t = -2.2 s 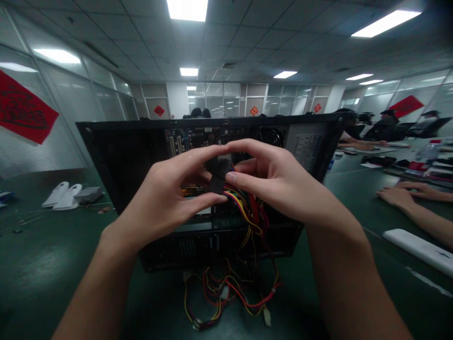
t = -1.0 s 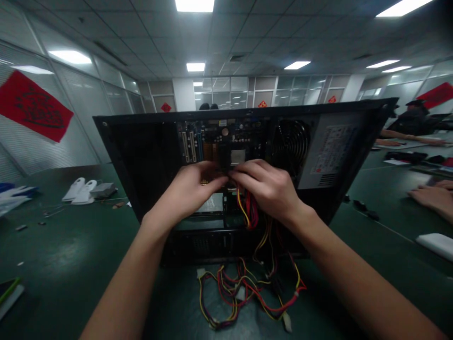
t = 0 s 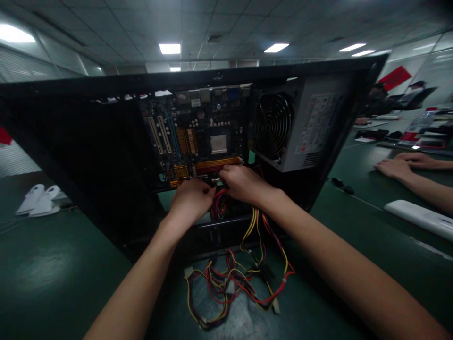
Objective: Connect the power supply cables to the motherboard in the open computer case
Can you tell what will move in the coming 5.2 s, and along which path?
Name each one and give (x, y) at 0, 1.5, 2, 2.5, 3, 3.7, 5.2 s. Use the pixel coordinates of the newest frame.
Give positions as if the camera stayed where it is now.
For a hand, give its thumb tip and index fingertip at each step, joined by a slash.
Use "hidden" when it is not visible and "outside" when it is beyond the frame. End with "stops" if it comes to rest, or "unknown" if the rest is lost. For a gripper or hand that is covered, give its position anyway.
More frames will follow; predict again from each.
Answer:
left hand: (215, 189)/(213, 200) (214, 189)/(212, 200) (212, 186)/(211, 190) (211, 185)/(207, 189) (212, 184)/(208, 189) (215, 182)/(210, 187) (280, 332)/(260, 275)
right hand: (226, 187)/(224, 182) (227, 185)/(221, 179) (225, 187)/(220, 178) (232, 183)/(225, 179) (232, 181)/(230, 181) (236, 181)/(232, 182) unknown

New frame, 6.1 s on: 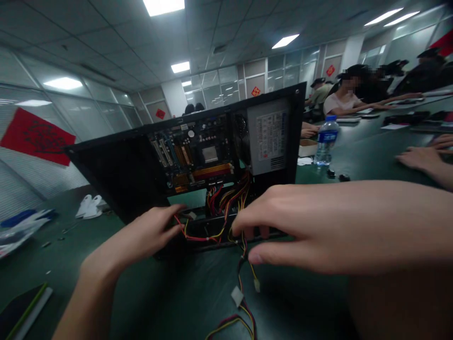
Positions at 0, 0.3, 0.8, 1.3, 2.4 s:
red-yellow power cable with white Molex plugs: (239, 307) (239, 307) (229, 310) (164, 249) (189, 222)
red-yellow power cable with black plugs: (198, 234) (194, 225) (193, 219) (193, 219) hidden
yellow-black power cable with small white plug: (237, 231) (237, 231) (237, 231) (237, 231) (232, 251)
left hand: (183, 224)/(188, 213) (170, 210)/(174, 214) outside/(251, 302) (177, 209)/(181, 210) (197, 219)/(195, 230)
right hand: (246, 249)/(239, 241) (241, 231)/(233, 221) (248, 231)/(230, 210) (255, 231)/(235, 209) (218, 244)/(222, 240)

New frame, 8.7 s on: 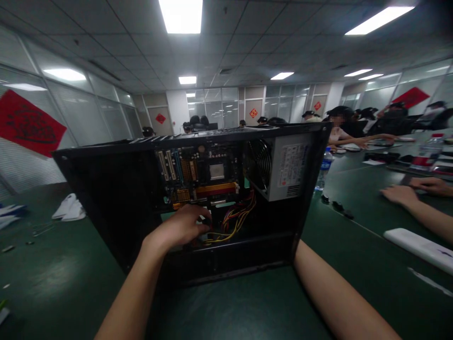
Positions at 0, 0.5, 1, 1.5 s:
black 24-pin power connector with multicolored wires: (205, 219) (199, 195) (200, 185) (221, 182)
left hand: (208, 225)/(212, 221) (204, 197)/(205, 191) (209, 184)/(202, 189) (209, 217)/(213, 203)

